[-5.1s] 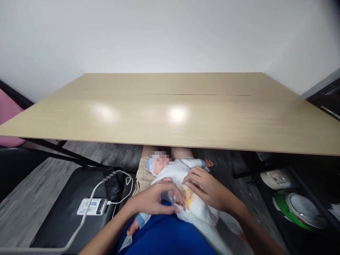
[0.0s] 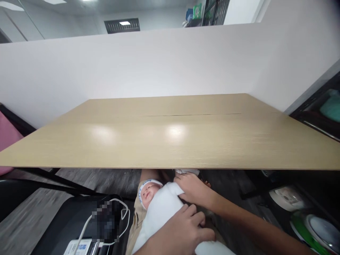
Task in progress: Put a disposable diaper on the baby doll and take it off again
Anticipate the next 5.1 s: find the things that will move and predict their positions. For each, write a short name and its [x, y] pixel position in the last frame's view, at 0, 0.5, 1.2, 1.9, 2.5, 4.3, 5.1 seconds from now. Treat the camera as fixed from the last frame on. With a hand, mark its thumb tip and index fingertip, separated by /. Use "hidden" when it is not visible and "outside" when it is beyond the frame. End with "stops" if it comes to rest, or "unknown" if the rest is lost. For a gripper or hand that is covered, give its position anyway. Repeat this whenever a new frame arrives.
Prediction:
baby doll in white outfit: [170, 216] [178, 220] [187, 173] [176, 129] [176, 115] [173, 109] [173, 109]
white disposable diaper: [188, 172] hidden hidden hidden hidden hidden [175, 160]
left hand: [209, 252]/[211, 238] [150, 242]/[147, 233] [155, 160]/[151, 151] [158, 121]/[151, 119] [157, 111]/[151, 110] unknown
right hand: [181, 191]/[176, 185] [193, 196]/[182, 182] [214, 157]/[213, 150] [197, 122]/[195, 119] [190, 111]/[191, 108] unknown

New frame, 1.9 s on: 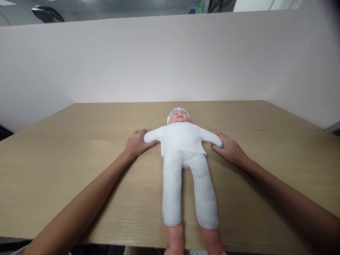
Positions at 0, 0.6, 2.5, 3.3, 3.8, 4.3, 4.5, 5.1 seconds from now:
baby doll in white outfit: [184, 152] [182, 129] [180, 127] [180, 127] [180, 127] [182, 127] [181, 115] [188, 103]
white disposable diaper: hidden hidden hidden [190, 235] [192, 251] [196, 246] [194, 208] [179, 145]
left hand: [158, 141]/[148, 136] [157, 124]/[149, 121] unknown
right hand: [213, 144]/[210, 138] [201, 124]/[201, 120] unknown

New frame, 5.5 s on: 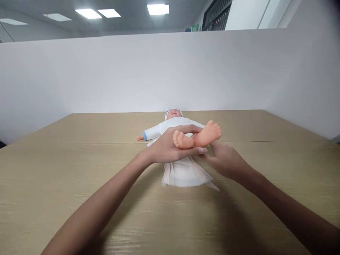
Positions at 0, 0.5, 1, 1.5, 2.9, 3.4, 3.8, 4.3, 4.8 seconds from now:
baby doll in white outfit: [179, 127] [179, 138] [179, 139] [179, 138] [180, 156] stops
white disposable diaper: [184, 172] [184, 172] [184, 172] [184, 172] [181, 156] [184, 166] [183, 167] [185, 167] [178, 162]
left hand: [208, 152]/[209, 139] [158, 180]/[169, 171] [151, 178]/[171, 174] [176, 188]/[174, 175] unknown

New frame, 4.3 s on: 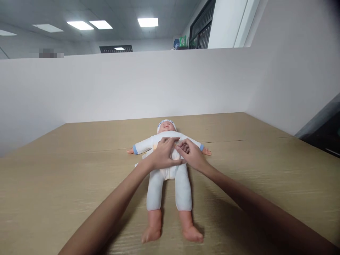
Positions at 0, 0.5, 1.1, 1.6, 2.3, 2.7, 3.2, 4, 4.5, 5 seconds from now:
white disposable diaper: [169, 166] [164, 163] [158, 167] [164, 165] [165, 165] [168, 162] [167, 163] [168, 164] stops
left hand: [184, 161]/[181, 142] [147, 161]/[146, 157] [148, 146]/[145, 154] [158, 145]/[155, 145] [166, 178]/[158, 181] [167, 177]/[160, 181] [166, 176]/[160, 172] [164, 170]/[166, 169] [164, 170]/[162, 171] [159, 162]/[155, 159]
right hand: [176, 148]/[179, 149] [178, 152]/[171, 147] [156, 152]/[163, 151] [164, 146]/[166, 147] [176, 177]/[179, 177] [176, 178]/[177, 179] [174, 180]/[177, 176] [177, 172]/[180, 174] [179, 173]/[182, 173] [183, 158]/[189, 158]

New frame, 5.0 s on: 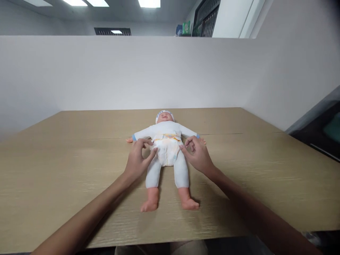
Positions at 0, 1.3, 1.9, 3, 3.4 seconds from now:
baby doll in white outfit: [167, 145] [167, 145] [167, 146] outside outside
left hand: [157, 148]/[154, 146] [179, 147]/[177, 136] [150, 137]/[145, 131] outside outside
right hand: [180, 146]/[186, 146] [179, 149]/[173, 139] [184, 137]/[185, 130] outside outside

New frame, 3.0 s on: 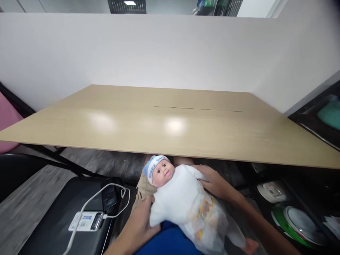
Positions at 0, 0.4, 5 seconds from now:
baby doll in white outfit: [194, 205] [187, 200] [174, 196]
left hand: [155, 223]/[159, 208] [158, 217]/[156, 194] [206, 232]/[206, 210]
right hand: [198, 180]/[188, 168] [196, 186]/[191, 186] [211, 164]/[204, 164]

